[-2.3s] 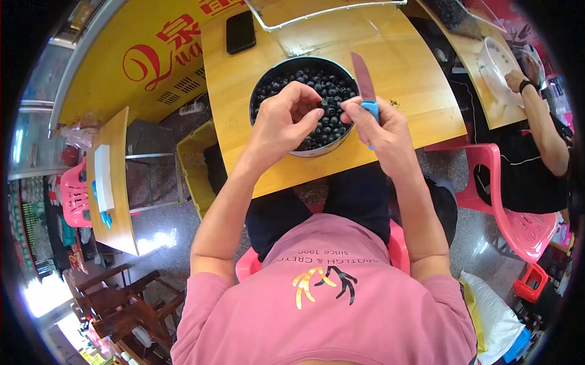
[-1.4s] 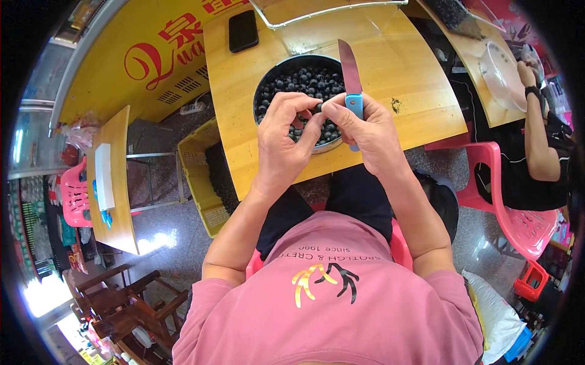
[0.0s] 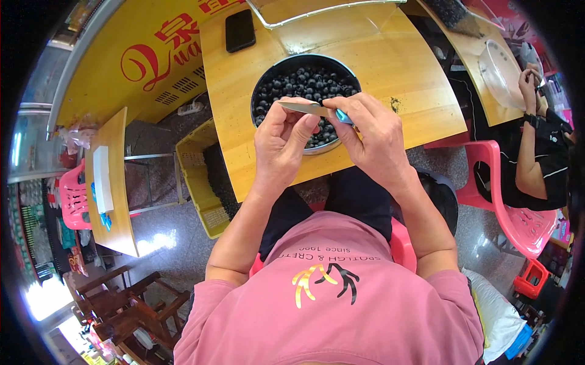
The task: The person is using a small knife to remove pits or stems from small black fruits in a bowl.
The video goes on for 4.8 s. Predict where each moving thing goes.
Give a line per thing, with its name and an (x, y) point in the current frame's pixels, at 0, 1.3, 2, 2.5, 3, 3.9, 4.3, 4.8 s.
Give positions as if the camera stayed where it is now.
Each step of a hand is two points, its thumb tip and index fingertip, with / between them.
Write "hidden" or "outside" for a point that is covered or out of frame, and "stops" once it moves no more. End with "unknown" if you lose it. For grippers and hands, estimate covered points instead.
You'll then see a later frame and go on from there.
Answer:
small knife with blue handle: (325, 111) (320, 117) (324, 119) (336, 99) (384, 89) (377, 95) (369, 97) (378, 94)
small black fruit: (314, 107) (304, 111) (310, 113) (311, 120) hidden hidden hidden hidden
left hand: (314, 118)/(313, 106) (305, 123)/(303, 111) (307, 128)/(306, 115) (310, 131)/(310, 117) (195, 148)/(187, 143) (326, 116)/(325, 107) (334, 115)/(335, 106) (340, 119)/(340, 108)
right hand: (338, 116)/(334, 102) (328, 122)/(328, 112) (338, 119)/(334, 108) (322, 113)/(316, 119) (369, 98)/(362, 105) (366, 100)/(358, 105) (360, 106)/(360, 107) (365, 102)/(361, 104)

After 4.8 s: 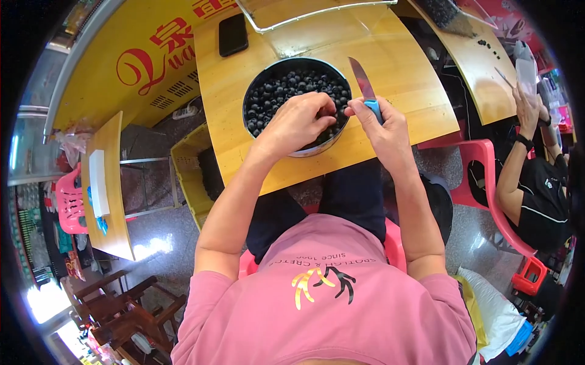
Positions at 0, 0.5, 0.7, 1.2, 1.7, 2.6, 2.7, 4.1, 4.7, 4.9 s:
small knife with blue handle: (369, 96) (371, 95) (356, 94) (350, 89) (346, 92) (316, 108) (317, 108) (329, 91) (325, 95) (310, 112)
small black fruit: hidden (339, 105) (329, 104) (320, 107) (316, 104) (305, 110) (305, 110) (300, 108) stops
left hand: (332, 121)/(332, 110) (334, 115)/(334, 101) (327, 113)/(328, 101) (317, 116)/(320, 101) (311, 113)/(311, 100) (303, 113)/(302, 105) (303, 114)/(302, 105) (300, 115)/(299, 108) (301, 116)/(303, 105) (295, 114)/(297, 102)
right hand: (357, 104)/(353, 106) (358, 101)/(352, 104) (343, 101)/(339, 100) (332, 100)/(326, 102) (330, 98)/(324, 98) (324, 116)/(323, 100) (325, 116)/(323, 100) (314, 107)/(315, 105) (316, 108)/(313, 111) (317, 117)/(319, 108)

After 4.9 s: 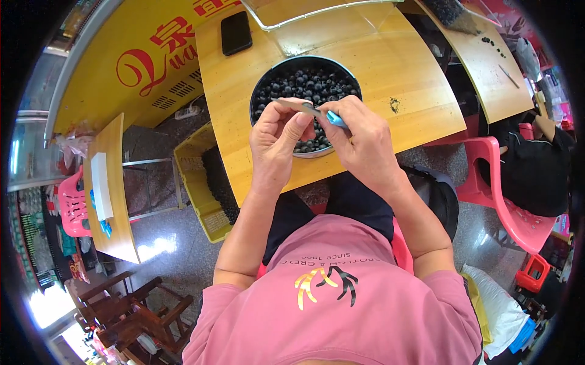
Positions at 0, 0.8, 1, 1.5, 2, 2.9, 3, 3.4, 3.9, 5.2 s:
small knife with blue handle: (319, 113) (321, 116) (327, 103) (383, 87) (384, 92) (361, 96) (361, 97) (344, 99) (330, 115) (342, 102)
small black fruit: (307, 108) (309, 110) (321, 136) hidden hidden hidden hidden hidden hidden hidden
small black fruit: hidden hidden hidden hidden hidden (328, 112) (329, 115) (318, 113) (317, 109) (315, 119)
left hand: (304, 116)/(305, 103) (304, 117)/(306, 105) (315, 139)/(316, 127) (189, 158)/(182, 151) (339, 103)/(339, 90) (323, 120)/(320, 107) (325, 122)/(324, 109) (318, 122)/(317, 110) (316, 117)/(314, 106) (314, 130)/(310, 117)
right hand: (327, 118)/(328, 109) (335, 118)/(330, 106) (337, 111)/(334, 101) (373, 94)/(371, 92) (376, 100)/(373, 98) (340, 110)/(332, 104) (339, 112)/(332, 105) (341, 110)/(338, 100) (339, 121)/(336, 106) (327, 116)/(322, 115)

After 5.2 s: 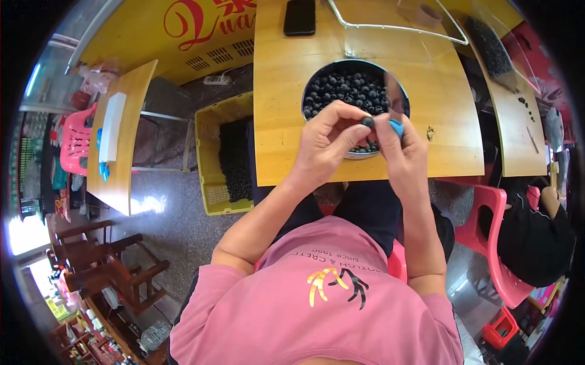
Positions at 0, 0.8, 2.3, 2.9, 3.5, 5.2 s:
small knife with blue handle: (396, 115) (387, 112) (431, 126) (414, 124) (406, 112) (379, 123)
small black fruit: hidden hidden hidden hidden (372, 114) (362, 122)
left hand: (364, 131)/(364, 118) (359, 131)/(361, 122) (352, 114)/(358, 106) (372, 112)/(379, 103) (367, 123)/(370, 107) (361, 131)/(364, 120)
right hand: (380, 123)/(374, 120) (380, 124)/(378, 116) (417, 127)/(408, 131) (402, 127)/(388, 126) (385, 119)/(377, 113) (381, 129)/(378, 116)

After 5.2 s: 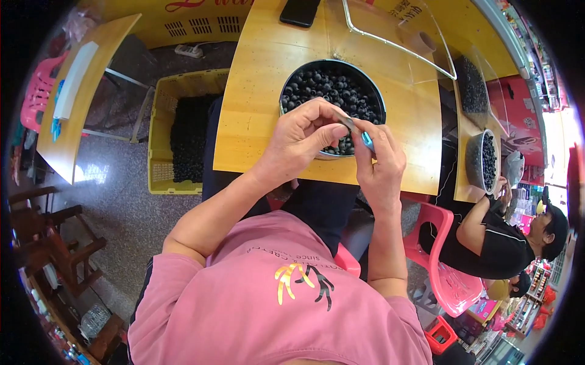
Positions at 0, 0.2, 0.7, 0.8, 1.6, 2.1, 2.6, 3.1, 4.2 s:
small knife with blue handle: (356, 130) (384, 118) (370, 126) (368, 126) (391, 135) (378, 113) (374, 117) (372, 117) (382, 108)
small black fruit: (345, 125) (349, 130) (338, 137) (323, 128) hidden hidden hidden hidden hidden
small black fruit: hidden hidden hidden hidden hidden (350, 111) (347, 118) (342, 118) (335, 117)
left hand: (342, 133)/(347, 123) (342, 138)/(349, 128) (324, 140)/(335, 129) (309, 131)/(317, 119) (324, 86)/(332, 80) (343, 119)/(350, 105) (342, 125)/(350, 113) (335, 123)/(339, 112) (331, 126)/(337, 117)
right hand: (357, 136)/(358, 123) (370, 122)/(367, 119) (354, 128)/(343, 132) (355, 128)/(344, 133) (375, 136)/(368, 136) (359, 115)/(353, 113) (360, 119)/(347, 120) (357, 119)/(345, 119) (368, 113)/(366, 109)

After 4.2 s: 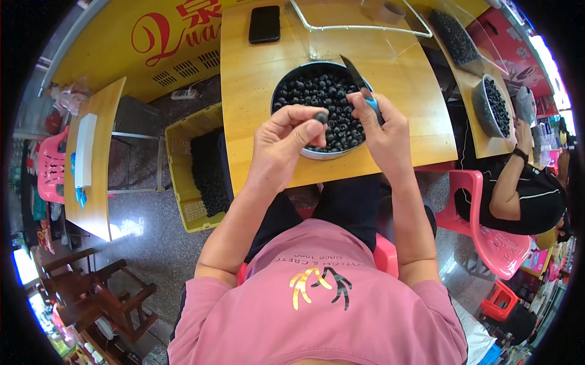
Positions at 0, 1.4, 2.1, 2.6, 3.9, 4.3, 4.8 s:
small knife with blue handle: (367, 93) (352, 102) (336, 118) (363, 108) (359, 112) (373, 105) (367, 108)
left hand: (320, 128)/(323, 118) (323, 127)/(325, 117) (323, 133)/(324, 124) (209, 128)/(203, 119) (328, 118)/(328, 101) (330, 126)/(330, 107) (325, 124)/(324, 106)
right hand: (354, 103)/(352, 99) (339, 111)/(333, 111) (343, 124)/(343, 114) (362, 116)/(363, 110) (344, 120)/(335, 112) (340, 119)/(342, 112) (340, 119)/(339, 111)

